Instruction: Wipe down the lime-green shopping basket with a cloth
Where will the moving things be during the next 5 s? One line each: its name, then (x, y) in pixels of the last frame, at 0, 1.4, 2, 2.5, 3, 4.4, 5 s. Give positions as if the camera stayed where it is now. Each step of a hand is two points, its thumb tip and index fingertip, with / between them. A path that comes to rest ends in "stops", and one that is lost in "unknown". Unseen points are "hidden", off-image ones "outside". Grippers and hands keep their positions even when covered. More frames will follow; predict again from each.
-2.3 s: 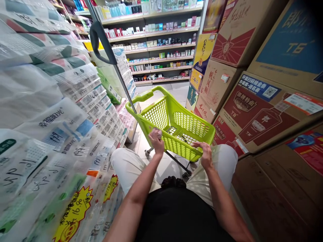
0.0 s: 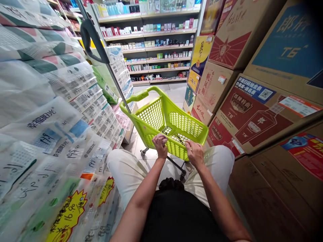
lime-green shopping basket cart: (168, 125) (170, 125) (176, 126) stops
small pinkish-grey cloth: (161, 140) (150, 144) (149, 136) (148, 139) hidden (135, 123) (136, 120)
left hand: (163, 147)/(164, 143) (150, 145)/(149, 139) (151, 141)/(149, 135) (153, 141)/(150, 139) unknown
right hand: (186, 144)/(183, 143) (180, 136)/(184, 138) (183, 131)/(180, 134) (180, 132)/(181, 135) (179, 133)/(179, 134) (174, 137)/(175, 135) (174, 137)/(175, 134)

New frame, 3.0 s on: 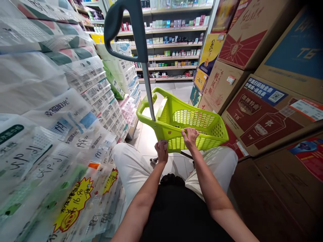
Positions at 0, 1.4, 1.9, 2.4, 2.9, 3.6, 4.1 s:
small pinkish-grey cloth: hidden (142, 117) (142, 115) (138, 109) (140, 97) (146, 111) (149, 120)
right hand: (184, 131)/(183, 132) (178, 134)/(179, 132) (178, 134)/(179, 132) (180, 134)/(180, 132) (181, 131)/(180, 132) (181, 132)/(181, 131) (188, 128)/(187, 129)

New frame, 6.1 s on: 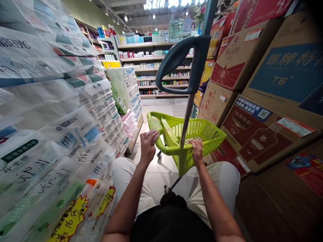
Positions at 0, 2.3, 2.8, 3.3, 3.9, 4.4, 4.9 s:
lime-green shopping basket cart: (187, 138) (178, 140) (178, 139) (178, 138) (181, 138) (178, 138) (177, 137)
small pinkish-grey cloth: (152, 134) hidden (146, 138) (141, 131) (152, 132) (146, 126) (142, 122)
right hand: (193, 143)/(189, 144) (198, 143)/(189, 147) (198, 143)/(190, 148) (201, 144)/(193, 147) (192, 150)/(193, 158) (193, 148)/(194, 155) (195, 149)/(195, 156)

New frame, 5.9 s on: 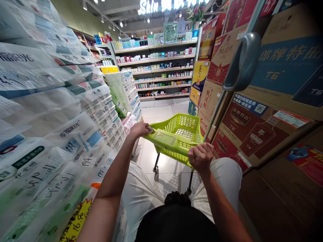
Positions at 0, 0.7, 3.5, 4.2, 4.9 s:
small pinkish-grey cloth: (150, 130) (164, 130) (158, 154) (163, 152) (176, 146)
left hand: (151, 133)/(152, 131) (166, 132)/(168, 132) (159, 153)/(156, 150) (163, 148)/(162, 145) (174, 144)/(178, 142)
right hand: (191, 148)/(192, 155) (196, 150)/(196, 143) (196, 143)/(192, 141) (194, 146)/(191, 146) (198, 143)/(196, 145)

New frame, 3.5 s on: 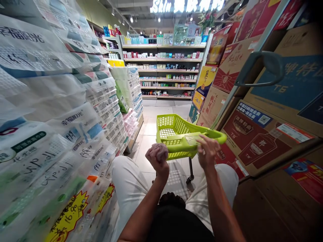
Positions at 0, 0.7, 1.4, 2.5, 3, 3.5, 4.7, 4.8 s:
small pinkish-grey cloth: (160, 152) (164, 150) (178, 145) hidden (167, 149) (168, 152) (172, 151) (173, 150)
left hand: (160, 151)/(158, 147) (165, 147)/(164, 143) (176, 144)/(181, 142) unknown
right hand: (199, 145)/(194, 143) (197, 148)/(193, 148) (201, 145)/(198, 147) (203, 145)/(199, 147) (204, 146)/(199, 147) stops

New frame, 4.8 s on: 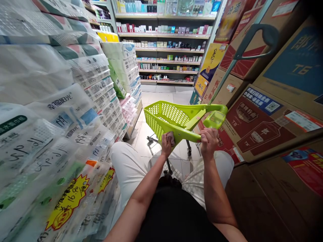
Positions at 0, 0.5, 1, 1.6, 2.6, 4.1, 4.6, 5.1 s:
small pinkish-grey cloth: (171, 138) (169, 142) (169, 133) (160, 130) (174, 127) hidden (164, 143) (160, 135)
left hand: (169, 137)/(169, 136) (170, 136)/(169, 137) (169, 131)/(170, 130) (162, 130)/(162, 128) (170, 127)/(172, 125) unknown
right hand: (203, 135)/(197, 139) (202, 136)/(198, 140) (205, 138)/(200, 140) (202, 136)/(200, 139) (205, 136)/(202, 138) (203, 137)/(200, 138) (202, 138)/(199, 139) (195, 135)/(196, 139)

